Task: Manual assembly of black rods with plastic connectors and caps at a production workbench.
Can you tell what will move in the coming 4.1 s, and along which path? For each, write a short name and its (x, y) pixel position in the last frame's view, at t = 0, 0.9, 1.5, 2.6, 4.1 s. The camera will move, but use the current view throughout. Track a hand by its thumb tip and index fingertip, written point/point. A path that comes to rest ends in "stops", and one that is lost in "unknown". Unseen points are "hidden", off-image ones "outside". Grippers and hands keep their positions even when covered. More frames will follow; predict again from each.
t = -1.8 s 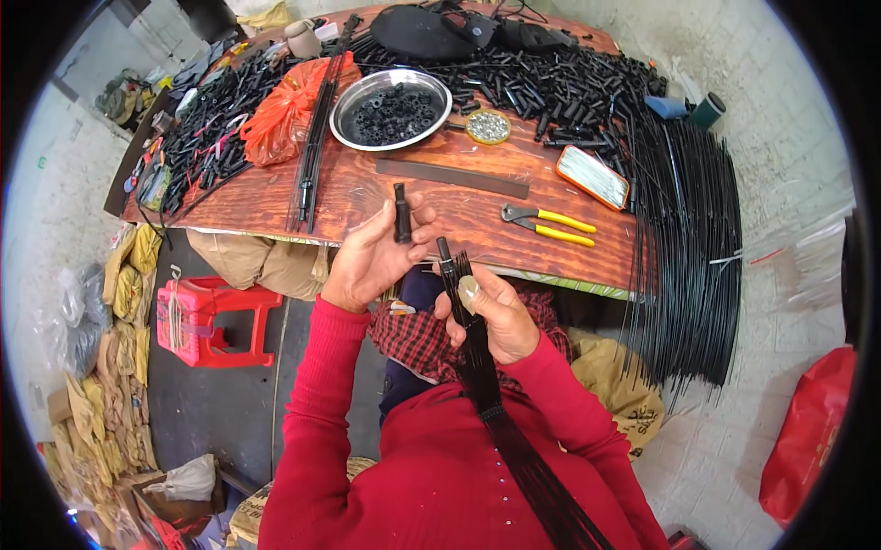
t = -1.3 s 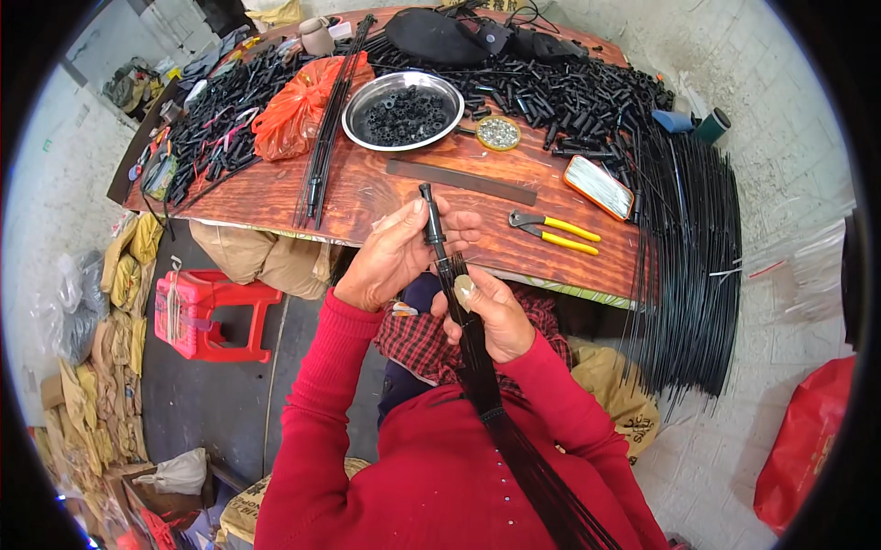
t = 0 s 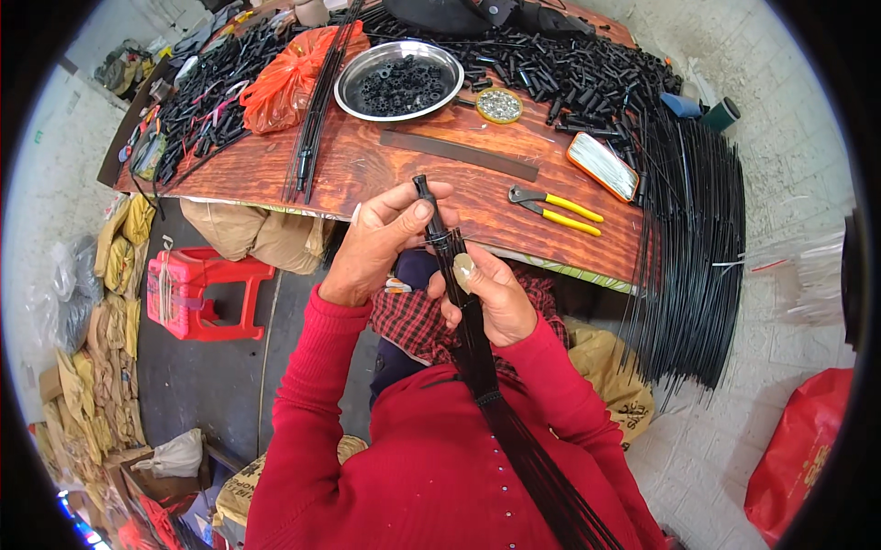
left hand: (430, 205)/(446, 189) (434, 239)/(437, 181) (436, 240)/(437, 185) (439, 237)/(438, 193) (435, 249)/(425, 187)

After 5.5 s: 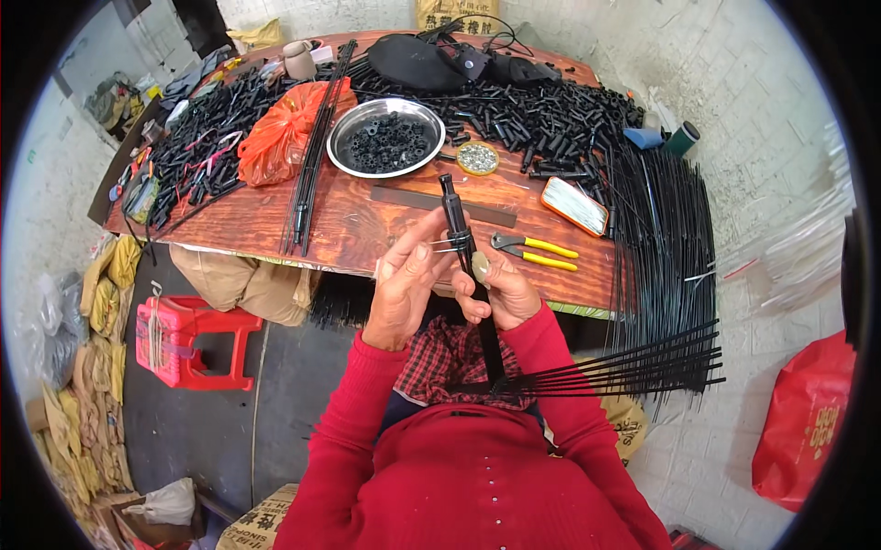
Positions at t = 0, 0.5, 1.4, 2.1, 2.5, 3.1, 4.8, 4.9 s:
black umbrella rib and shaft bundle: (494, 364) (455, 269) (404, 264) (412, 281) (419, 285) (418, 286) (428, 286) (428, 286)
black plastic tube cap: (453, 209) (453, 159) (400, 179) (395, 184) (398, 187) (392, 188) (406, 183) (406, 183)
left hand: (424, 242)/(440, 209) (473, 286)/(425, 217) (409, 211)/(403, 197) (401, 217)/(397, 197) (404, 221)/(399, 197) (398, 222)/(395, 196) (412, 217)/(406, 194) (412, 217)/(405, 194)
right hand: (487, 264)/(455, 241) (453, 209)/(446, 197) (412, 246)/(426, 203) (425, 247)/(432, 231) (432, 243)/(434, 233) (429, 245)/(427, 236) (420, 247)/(424, 237) (420, 245)/(423, 237)

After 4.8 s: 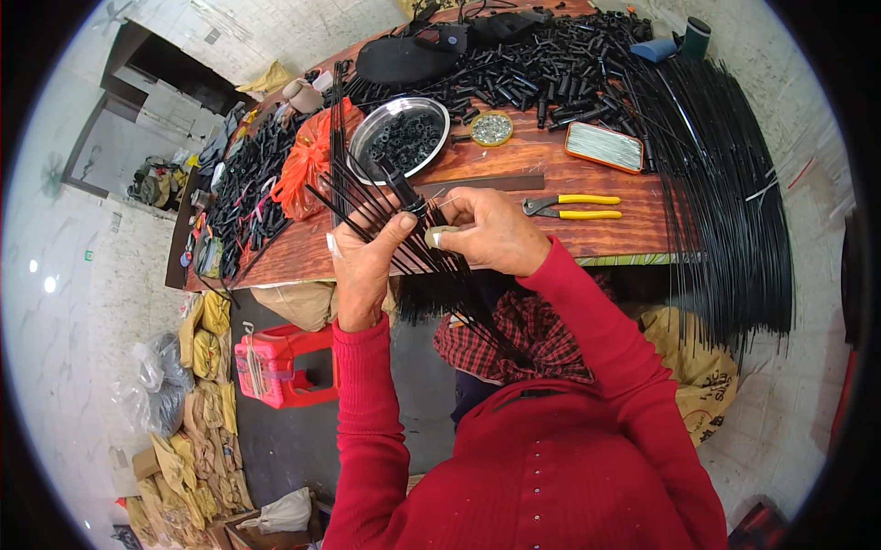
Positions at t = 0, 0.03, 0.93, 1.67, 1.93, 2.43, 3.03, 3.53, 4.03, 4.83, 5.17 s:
right hand: (437, 239)/(440, 228) (435, 238)/(438, 228) (427, 239)/(434, 235) (429, 244)/(432, 244) (429, 249)/(431, 244) (437, 244)/(450, 243) (439, 228)/(433, 226) stops

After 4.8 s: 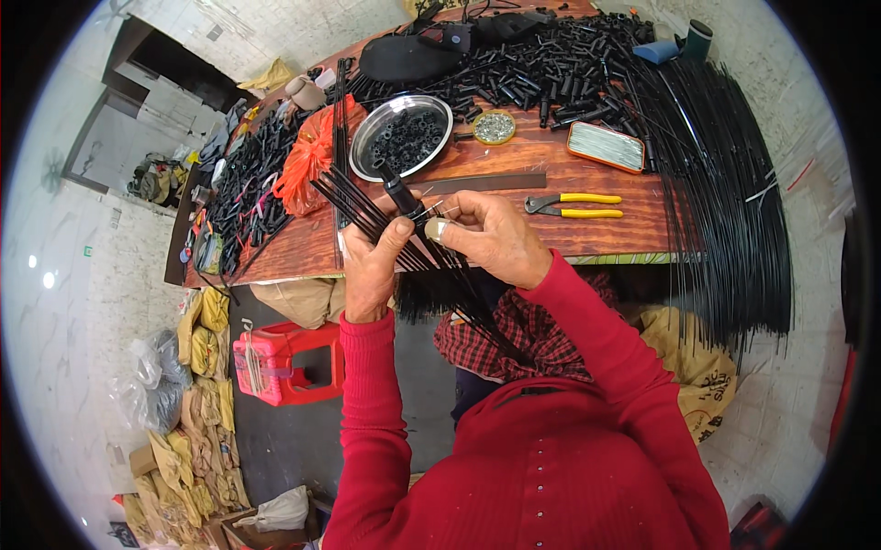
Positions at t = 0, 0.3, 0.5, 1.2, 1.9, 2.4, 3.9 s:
black plastic tube cap: (398, 190) (404, 188) (400, 187) (404, 186) (400, 194) (398, 195) (417, 175)
left hand: (411, 217)/(411, 198) (418, 216)/(414, 195) (415, 214)/(409, 193) (417, 213)/(411, 193) (417, 223)/(414, 201) (421, 225)/(411, 200) (426, 200)/(414, 180)
right hand: (435, 229)/(433, 222) (433, 230)/(437, 224) (430, 231)/(437, 222) (449, 237)/(444, 216) (444, 235)/(457, 217) (437, 240)/(442, 229) (457, 224)/(462, 217)

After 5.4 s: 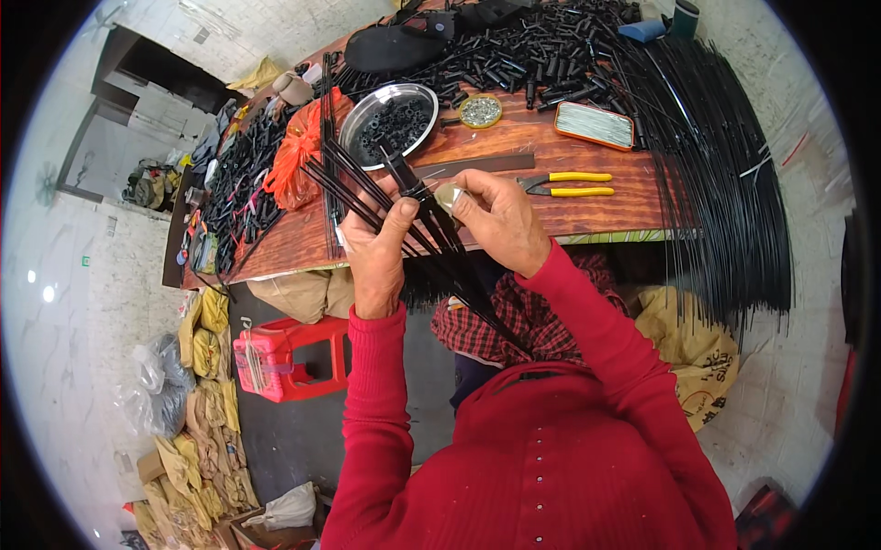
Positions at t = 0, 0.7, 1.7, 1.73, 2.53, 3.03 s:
black umbrella rib and shaft bundle: (452, 258) (446, 272) (436, 265) (436, 266) (427, 277) (414, 259)
black plastic tube cap: (401, 170) (393, 177) (385, 182) (384, 184) (370, 192) (360, 189)
left hand: (411, 200)/(398, 178) (402, 210)/(391, 185) (393, 210)/(383, 186) (392, 212)/(383, 188) (397, 225)/(383, 194) (378, 214)/(370, 188)
right hand: (445, 196)/(439, 198) (432, 227)/(434, 221) (418, 219)/(425, 216) (417, 221)/(424, 216) (413, 244)/(425, 238) (510, 208)/(520, 181)

